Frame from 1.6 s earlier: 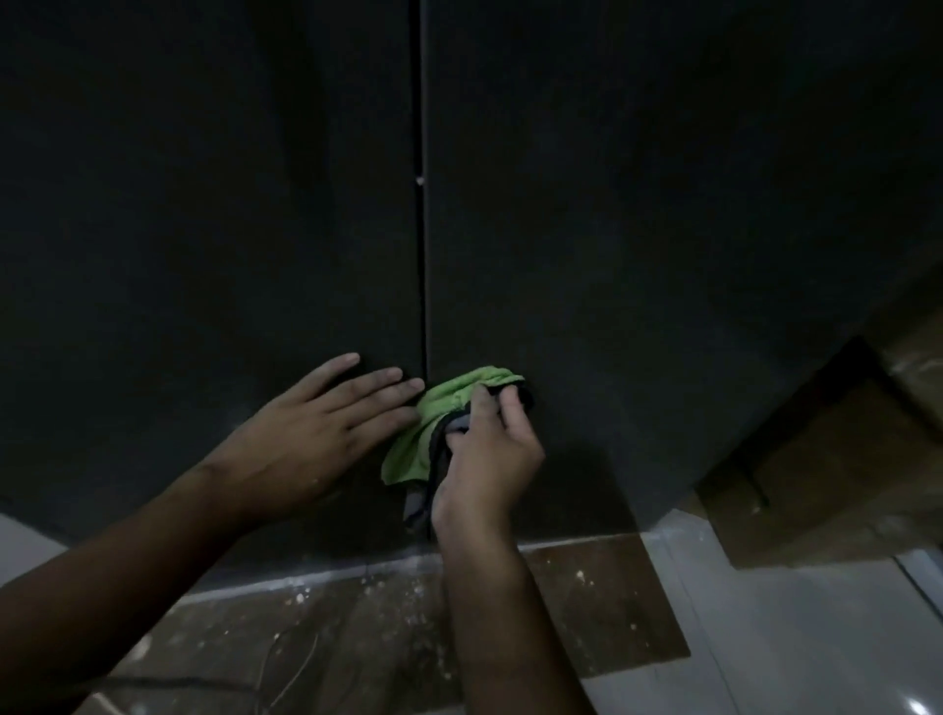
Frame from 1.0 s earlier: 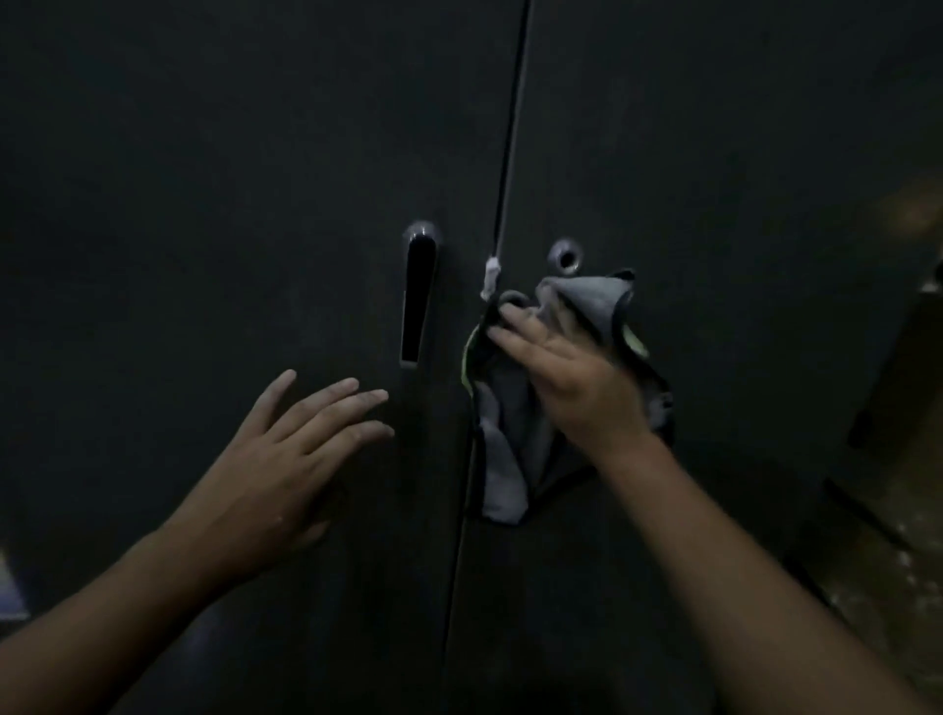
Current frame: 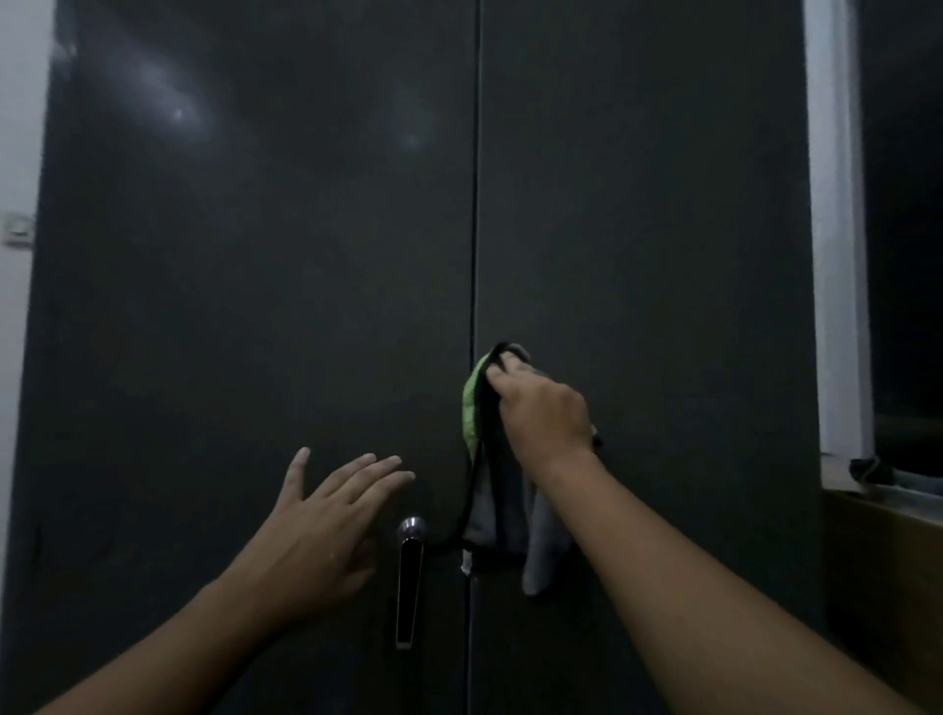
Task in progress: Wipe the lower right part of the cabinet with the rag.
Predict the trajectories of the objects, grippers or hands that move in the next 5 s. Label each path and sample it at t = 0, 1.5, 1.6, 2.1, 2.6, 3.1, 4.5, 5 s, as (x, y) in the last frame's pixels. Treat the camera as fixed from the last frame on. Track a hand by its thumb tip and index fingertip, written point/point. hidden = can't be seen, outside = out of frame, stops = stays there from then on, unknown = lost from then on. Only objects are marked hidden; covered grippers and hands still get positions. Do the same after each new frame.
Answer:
green and gray rag: (513, 464) (177, 280) (193, 235) outside (236, 141) outside (544, 56) (629, 26)
left hand: (361, 591)/(405, 484) (208, 277)/(186, 230) (227, 243)/(220, 186) outside (256, 147)/(301, 120) outside (552, 2)/outside outside
right hand: (508, 383)/(489, 357) (264, 161)/(238, 129) (269, 157)/(243, 125) (351, 79)/(330, 55) (404, 35)/(383, 10) (404, 38)/(380, 5) (531, 76)/outside outside

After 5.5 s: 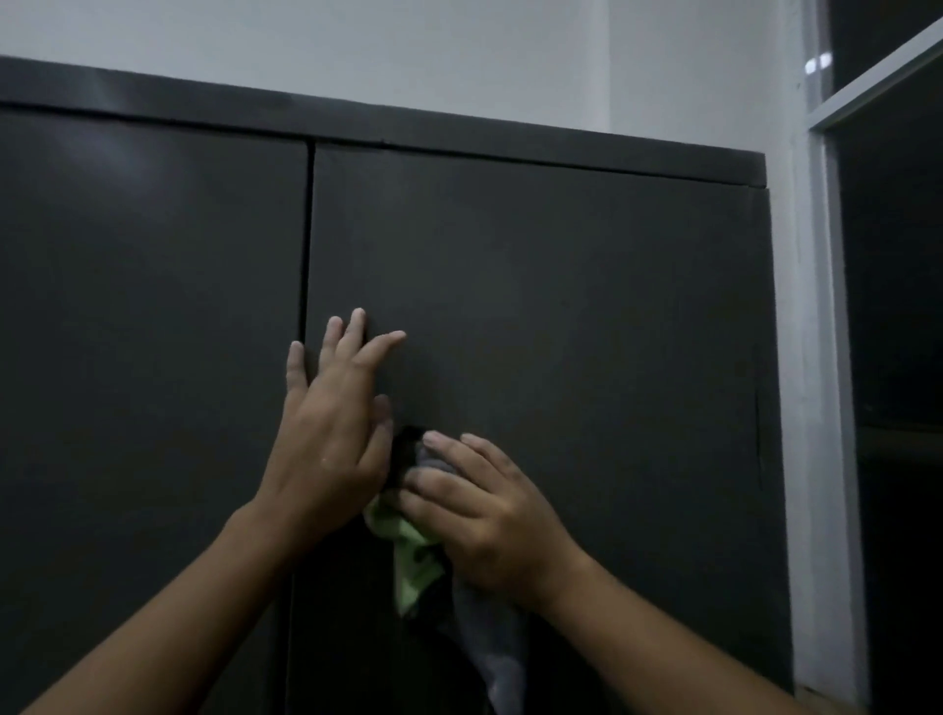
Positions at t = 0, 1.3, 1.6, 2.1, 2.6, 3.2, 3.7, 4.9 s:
green and gray rag: (449, 560) (719, 588) (735, 670) (551, 274) (404, 311) (163, 220) outside outside
left hand: (382, 405)/(398, 333) (434, 452)/(440, 381) (439, 461)/(447, 391) (397, 429)/(411, 369) (278, 326)/(291, 271) (35, 245)/(47, 182) (16, 161)/outside outside
right hand: (434, 502)/(405, 489) (754, 540)/(737, 493) (735, 589)/(719, 546) (530, 207)/(559, 161) (383, 274)/(346, 247) (87, 127)/(125, 76) outside outside

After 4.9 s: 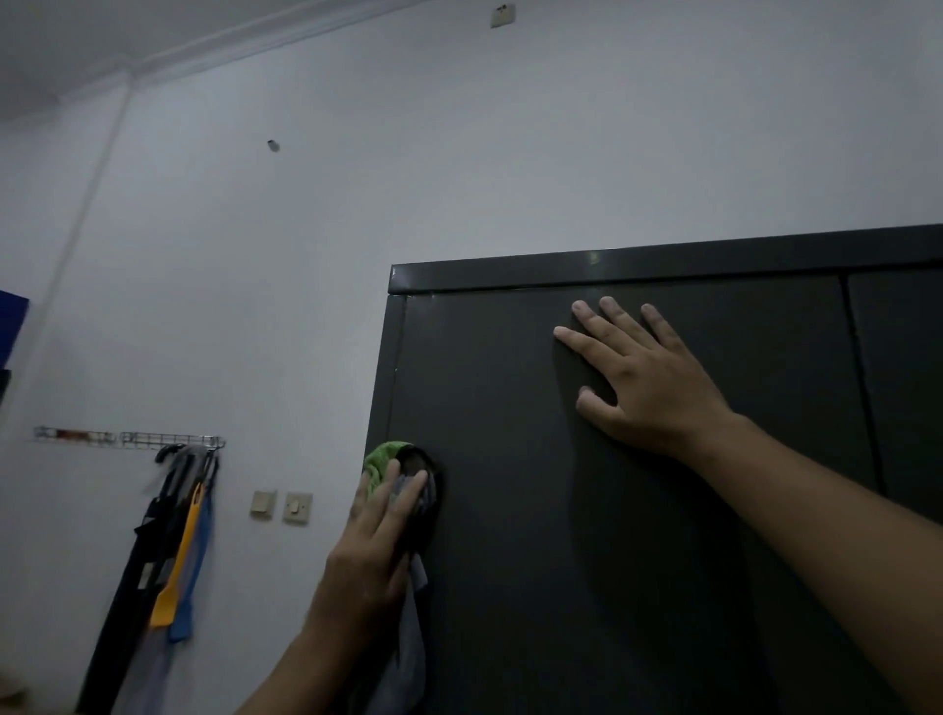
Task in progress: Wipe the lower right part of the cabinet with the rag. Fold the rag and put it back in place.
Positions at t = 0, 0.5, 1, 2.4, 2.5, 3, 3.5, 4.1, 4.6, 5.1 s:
green and gray rag: (398, 560) (468, 402) (697, 418) hidden hidden hidden hidden hidden hidden hidden
left hand: (402, 542)/(419, 467) (465, 349)/(468, 298) (782, 350)/(767, 292) outside outside unknown
right hand: (583, 388)/(559, 325) (609, 409)/(570, 380) outside/(913, 401) unknown

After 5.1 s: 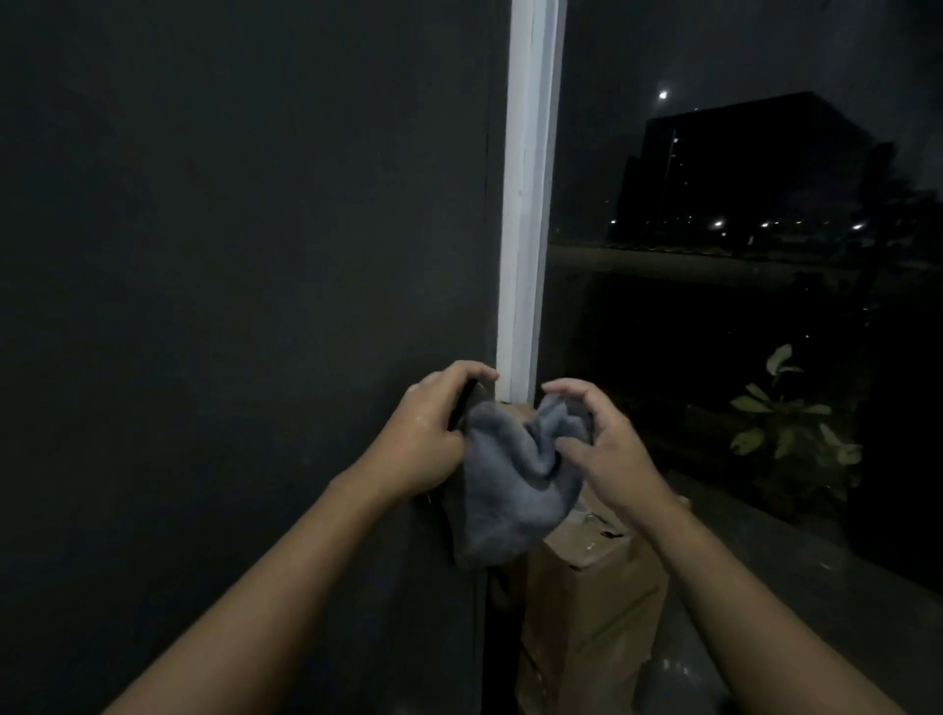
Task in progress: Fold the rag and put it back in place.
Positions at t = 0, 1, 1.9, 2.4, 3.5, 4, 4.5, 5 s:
green and gray rag: (508, 475) (518, 491) (609, 556) (619, 531) (608, 499) (587, 482) (581, 462) (567, 470)
left hand: (481, 427)/(500, 375) (434, 457)/(446, 358) (562, 555)/(564, 484) (566, 451)/(551, 472) (592, 472)/(586, 457) (593, 464)/(561, 445) (574, 474)/(561, 451) (537, 469)/(551, 457)
right hand: (549, 437)/(542, 388) (595, 418)/(601, 405) (686, 487)/(706, 505) (690, 494)/(714, 511) (628, 499)/(605, 479) (593, 472)/(585, 466) (591, 457)/(586, 444) (588, 465)/(576, 462)

